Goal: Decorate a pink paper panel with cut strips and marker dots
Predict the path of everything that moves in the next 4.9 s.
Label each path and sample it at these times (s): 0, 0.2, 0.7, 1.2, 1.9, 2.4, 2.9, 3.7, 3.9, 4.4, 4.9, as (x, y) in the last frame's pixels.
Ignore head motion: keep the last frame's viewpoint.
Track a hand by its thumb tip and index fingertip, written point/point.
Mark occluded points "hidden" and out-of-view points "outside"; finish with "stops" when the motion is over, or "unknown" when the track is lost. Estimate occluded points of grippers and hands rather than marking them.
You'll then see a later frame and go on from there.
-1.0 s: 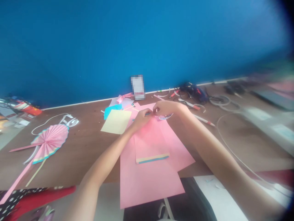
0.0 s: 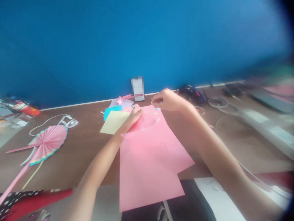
pink paper panel with blue and yellow borders: (142, 123) (144, 141) (145, 141) (145, 141) (145, 141) (145, 141) (144, 141) (158, 137) (162, 136) (163, 134) (166, 132)
thin white tape roll: (163, 106) (164, 102) (159, 109) (152, 109) (150, 115) (153, 112) (153, 106) (159, 108) stops
left hand: (146, 111)/(145, 114) (153, 118)/(154, 110) (161, 113)/(162, 107) (150, 104)/(152, 107) (144, 103)/(144, 110) (146, 106)/(147, 105) (146, 107)/(149, 106) (151, 112)/(150, 113) (154, 113)/(152, 109) (152, 115)/(152, 118) (152, 115)/(152, 116)
right hand: (155, 105)/(154, 107) (157, 90)/(153, 91) (158, 106)/(148, 89) (153, 103)/(152, 106) (152, 107)/(146, 107) (152, 104)/(152, 106) (156, 101)/(154, 100) (156, 114)/(155, 110) (159, 116)/(157, 110) (163, 112)/(162, 107) (168, 108)/(169, 105)

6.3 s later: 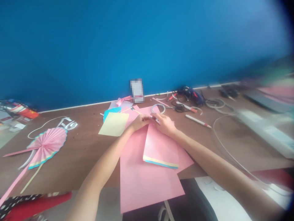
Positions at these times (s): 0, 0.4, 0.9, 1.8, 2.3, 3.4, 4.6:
pink paper panel with blue and yellow borders: (161, 144) (163, 145) (161, 144) (162, 143) (159, 143) (146, 133) (155, 144)
left hand: (151, 121)/(154, 120) (152, 121)/(153, 121) (152, 122)/(154, 122) (152, 121)/(154, 122) (152, 121)/(155, 117) (148, 114)/(149, 112) (152, 121)/(151, 122)
right hand: (154, 119)/(150, 115) (155, 120)/(151, 114) (156, 120)/(152, 112) (155, 119)/(151, 113) (156, 119)/(152, 110) (161, 112)/(159, 107) (155, 119)/(153, 115)

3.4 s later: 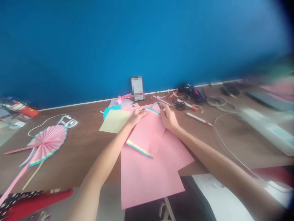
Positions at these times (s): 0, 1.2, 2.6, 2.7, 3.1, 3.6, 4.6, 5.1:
pink paper panel with blue and yellow borders: (146, 131) (156, 142) stops
left hand: (148, 112)/(149, 110) (153, 119)/(152, 121) stops
right hand: (162, 110)/(159, 105) (155, 117)/(153, 114) (155, 117)/(152, 112) (156, 118)/(153, 112) stops

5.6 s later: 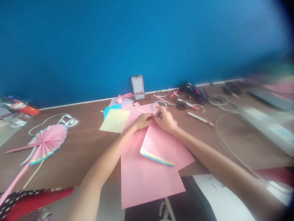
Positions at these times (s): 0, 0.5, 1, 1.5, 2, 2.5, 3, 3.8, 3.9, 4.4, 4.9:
pink paper panel with blue and yellow borders: (159, 142) (158, 141) (157, 136) (156, 129) (154, 127) (153, 126) (152, 131) (150, 129) (149, 128) (151, 122) (151, 120)
left hand: (153, 120)/(154, 121) (153, 119)/(154, 119) (152, 115)/(152, 116) (148, 113)/(149, 113) (144, 111)/(146, 112) (143, 111)/(144, 110) (147, 113)/(148, 109) (145, 111)/(146, 110) (145, 111)/(145, 110) (138, 110)/(139, 108) (138, 109)/(138, 108)
right hand: (158, 118)/(156, 109) (159, 118)/(157, 109) (161, 117)/(159, 107) (163, 116)/(159, 108) (163, 116)/(160, 109) (168, 111)/(166, 106) (161, 117)/(156, 109) (160, 112)/(160, 115) (159, 113)/(160, 116) (165, 111)/(168, 116) (176, 107)/(175, 104)

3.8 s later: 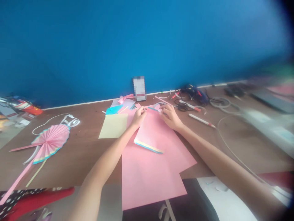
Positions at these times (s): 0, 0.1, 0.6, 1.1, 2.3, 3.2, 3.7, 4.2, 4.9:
pink paper panel with blue and yellow borders: (151, 130) (150, 129) (152, 123) (152, 121) (158, 130) (158, 131) (155, 133) (156, 134) (153, 128)
left hand: (146, 112)/(147, 111) (146, 112)/(147, 111) (139, 111)/(140, 108) (139, 110)/(139, 108) (150, 111)/(149, 112) stops
right hand: (161, 113)/(161, 116) (160, 114)/(162, 117) (166, 112)/(169, 117) (178, 109)/(177, 105) (166, 110)/(166, 107) (167, 111)/(164, 107) (165, 113)/(161, 110) (162, 115)/(160, 111) (164, 113)/(160, 109)

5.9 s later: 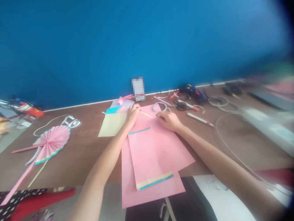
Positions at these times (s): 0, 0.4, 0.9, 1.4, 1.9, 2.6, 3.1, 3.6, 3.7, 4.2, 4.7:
pink paper panel with blue and yellow borders: (149, 158) (149, 158) (149, 158) (149, 158) (149, 158) (149, 158) (152, 154) (159, 136) (160, 131) (158, 131) (156, 133)
narrow yellow paper strip: (146, 114) (146, 114) (147, 114) (146, 114) (149, 106) (156, 111) (155, 111) (155, 113) (157, 110) (162, 107) (151, 110)
left hand: (138, 112)/(141, 112) (141, 112)/(142, 112) (143, 113)/(145, 114) (144, 114)/(145, 114) (146, 112)/(146, 113) (149, 123)/(149, 120) (152, 125)/(152, 124) (153, 115)/(153, 115) (152, 117)/(152, 112) (151, 115)/(148, 110) (152, 118)/(150, 107)
right hand: (159, 118)/(156, 117) (157, 121)/(153, 119) (154, 123)/(150, 120) (154, 123)/(150, 120) (160, 114)/(157, 111) (164, 112)/(162, 111) (162, 113)/(160, 114) (159, 116)/(160, 118) (163, 112)/(163, 114) (166, 109)/(167, 112) (160, 114)/(161, 112)

